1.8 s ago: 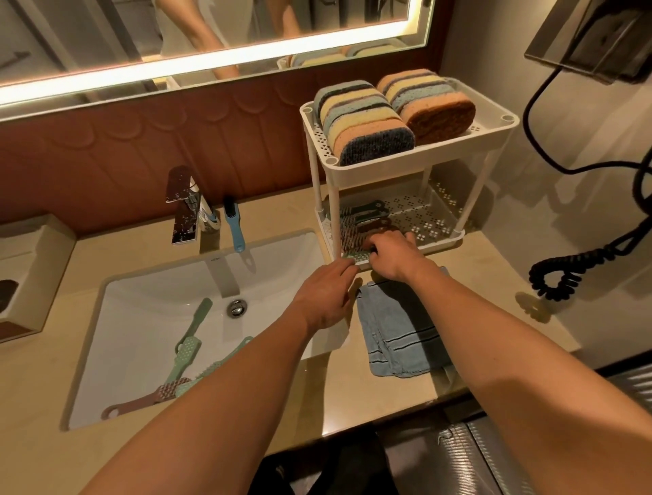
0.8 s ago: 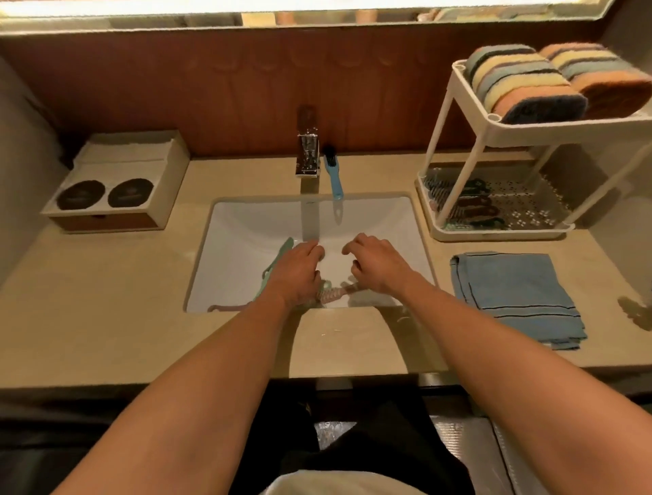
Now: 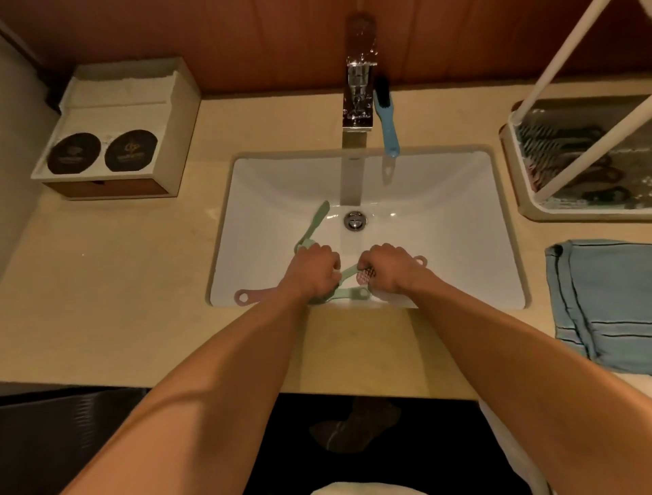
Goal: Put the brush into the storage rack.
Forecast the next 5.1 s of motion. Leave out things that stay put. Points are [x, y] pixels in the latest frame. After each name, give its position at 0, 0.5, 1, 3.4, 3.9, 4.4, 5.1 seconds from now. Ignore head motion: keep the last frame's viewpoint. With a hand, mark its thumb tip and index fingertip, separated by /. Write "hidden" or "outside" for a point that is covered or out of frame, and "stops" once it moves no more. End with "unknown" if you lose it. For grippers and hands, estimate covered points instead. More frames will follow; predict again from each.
pink brush: [390, 268] [397, 270] [445, 244] [626, 146] [634, 143] stops
green brush: [341, 277] [351, 266] [382, 238] [625, 137] [641, 123] [639, 124] [651, 122]
left hand: [339, 270]/[335, 269] [337, 280]/[338, 273] [371, 243]/[378, 224] [598, 155]/[586, 132] [588, 158]/[582, 136] [577, 150]/[561, 137] [591, 154]/[565, 146]
right hand: [368, 279]/[361, 268] [375, 274]/[375, 268] [423, 247]/[414, 235] [585, 173]/[601, 145] [578, 177]/[589, 145] [583, 175]/[589, 146] [580, 176]/[581, 144]

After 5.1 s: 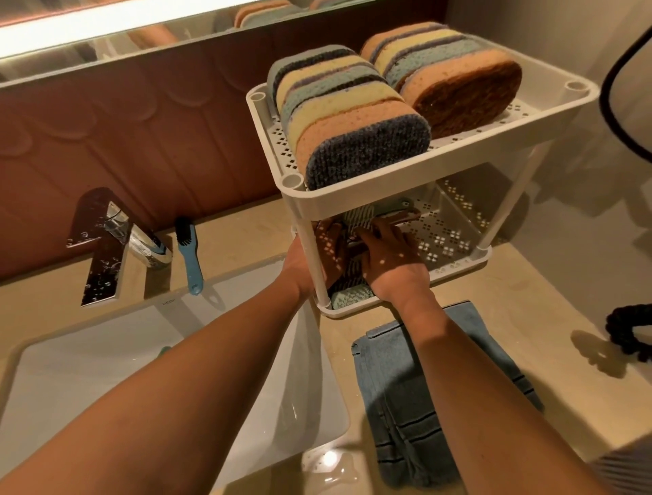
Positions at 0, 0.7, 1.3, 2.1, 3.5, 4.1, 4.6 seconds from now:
pink brush: [387, 225] [386, 223] [386, 223] [378, 245] hidden hidden hidden
green brush: hidden hidden hidden hidden [125, 438] [121, 466] [129, 446]
green brush: [228, 422] [228, 422] [228, 422] [228, 422] [189, 440] [198, 438] [217, 397]
green brush: [373, 212] [376, 212] [374, 213] [362, 236] hidden hidden hidden
left hand: [350, 245]/[344, 236] [351, 245]/[346, 221] [351, 241]/[345, 229] [300, 304]/[299, 265] [131, 468]/[138, 428] [113, 453]/[123, 439] [131, 457]/[110, 435]
right hand: [366, 259]/[356, 231] [364, 257]/[354, 234] [368, 257]/[356, 232] [329, 285]/[346, 288] [170, 463]/[165, 435] [179, 447]/[183, 430] [199, 416]/[198, 394]

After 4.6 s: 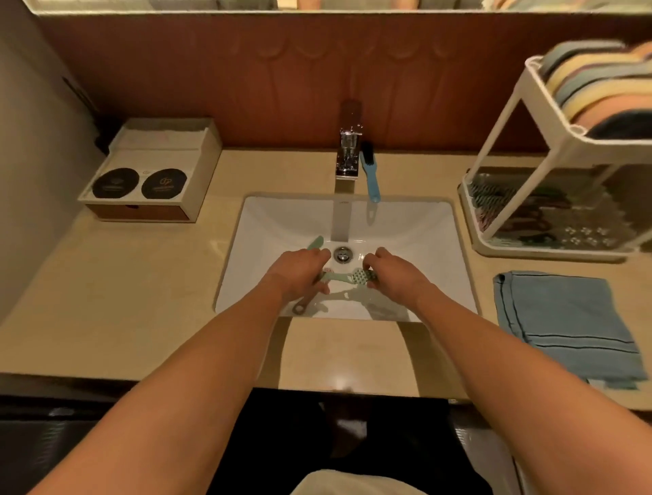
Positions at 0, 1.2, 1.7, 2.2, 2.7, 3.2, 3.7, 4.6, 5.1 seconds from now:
green brush: [334, 276] [484, 207] [510, 205] [520, 217] [528, 213] [526, 212] [536, 210] hidden hidden
green brush: [375, 277] [551, 245] [543, 231] [539, 229] [543, 227] [540, 226] [531, 227] hidden hidden
left hand: [328, 285]/[319, 266] [471, 209]/[463, 206] [505, 210]/[498, 210] [518, 208]/[513, 205] [514, 216]/[514, 205] [503, 216]/[504, 206] [505, 214]/[499, 212] [381, 279]/[385, 255] [314, 271]/[318, 248]
right hand: [370, 280]/[370, 268] [545, 256]/[532, 230] [535, 241]/[533, 231] [525, 235]/[534, 223] [528, 228]/[539, 213] [524, 227]/[534, 213] [524, 233]/[524, 235] [421, 267]/[414, 250] [365, 265]/[359, 252]

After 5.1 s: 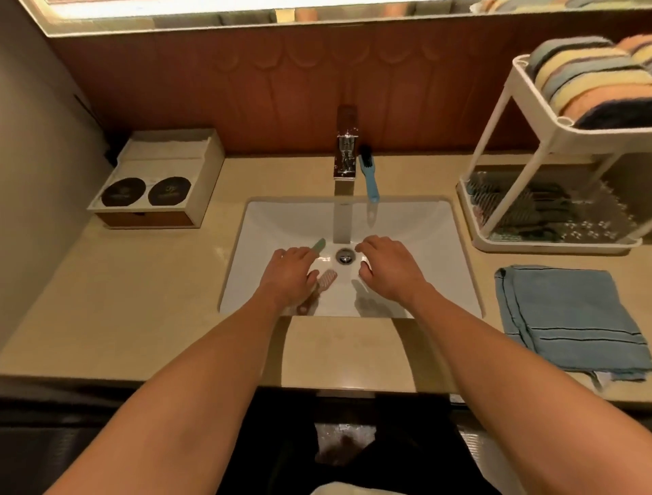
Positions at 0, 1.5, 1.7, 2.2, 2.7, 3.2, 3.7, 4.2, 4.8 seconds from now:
pink brush: [318, 289] [326, 285] [322, 275] [358, 264] [450, 260] [545, 254] [591, 229] [576, 225] [563, 217]
green brush: [315, 250] [301, 277] [298, 277] [319, 263] [392, 245] [431, 204] [467, 208] [474, 208] [477, 202]
left hand: [315, 270]/[319, 248] [309, 267]/[311, 249] [310, 263]/[308, 253] [320, 254]/[318, 245] [394, 220]/[393, 218] [424, 203]/[419, 203] [468, 199]/[465, 196] [476, 199]/[477, 197] [479, 197]/[481, 195]
right hand: [365, 262]/[359, 250] [319, 277]/[335, 262] [325, 277]/[330, 272] [352, 267]/[347, 249] [435, 263]/[427, 246] [521, 261]/[512, 236] [575, 245]/[561, 219] [557, 236]/[550, 233] [548, 226]/[552, 230]

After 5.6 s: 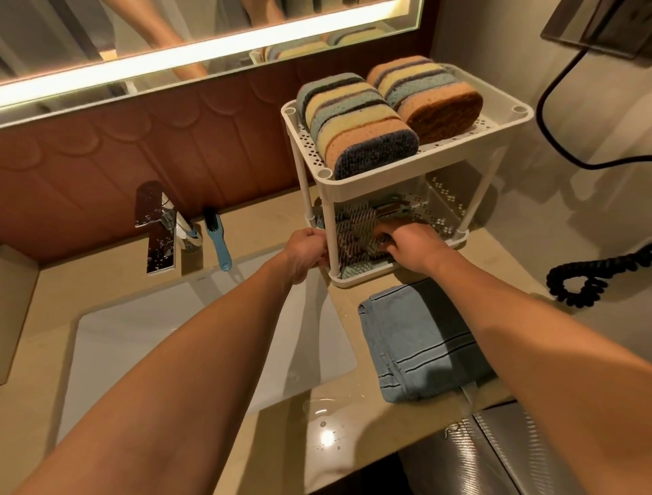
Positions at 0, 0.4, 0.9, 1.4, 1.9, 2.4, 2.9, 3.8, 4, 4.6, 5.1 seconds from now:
blue brush with black bristles: [218, 240] [218, 240] [218, 240] [218, 240] [218, 240] [214, 237] [223, 278] [349, 289] [376, 299] [410, 253] [419, 211]
left hand: [328, 242]/[331, 240] [318, 248]/[321, 250] [289, 269]/[297, 265] [240, 295]/[247, 289] [216, 283]/[223, 285] [200, 287]/[216, 292] [199, 290]/[208, 289] [343, 341]/[347, 303] [361, 345]/[365, 306] [404, 309]/[409, 274] [411, 246]/[413, 244]
right hand: [387, 244]/[380, 237] [382, 254]/[385, 250] [341, 276]/[345, 280] [277, 292]/[276, 289] [226, 279]/[224, 261] [219, 261]/[229, 258] [242, 301]/[243, 295] [387, 318]/[381, 308] [422, 321]/[411, 310] [445, 280]/[436, 273] [442, 232]/[436, 228]

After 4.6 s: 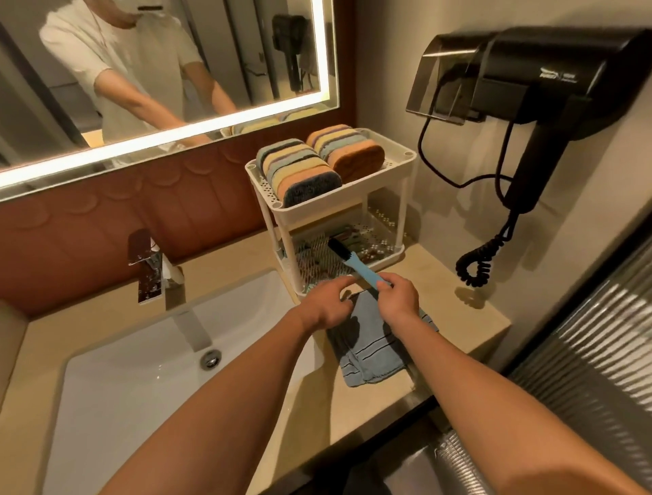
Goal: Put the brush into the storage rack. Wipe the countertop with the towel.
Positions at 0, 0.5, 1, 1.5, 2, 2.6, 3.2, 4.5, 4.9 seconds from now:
blue brush with black bristles: [357, 264] [363, 234] [369, 234] [369, 235] [369, 235] [369, 235] [369, 235] hidden hidden
blue striped towel: [375, 342] [375, 342] [375, 342] [375, 342] [373, 354] [309, 405] outside outside outside
left hand: [352, 304]/[355, 279] [358, 260]/[360, 259] [364, 262]/[368, 265] [365, 299]/[372, 286] [362, 349]/[359, 321] [288, 403]/[286, 369] [118, 486]/[116, 447] outside/[35, 487] outside/[32, 493]
right hand: [383, 280]/[377, 276] [381, 247]/[377, 245] [383, 241]/[389, 239] [379, 284]/[378, 272] [362, 335]/[362, 308] [293, 384]/[298, 352] outside/[159, 460] outside outside

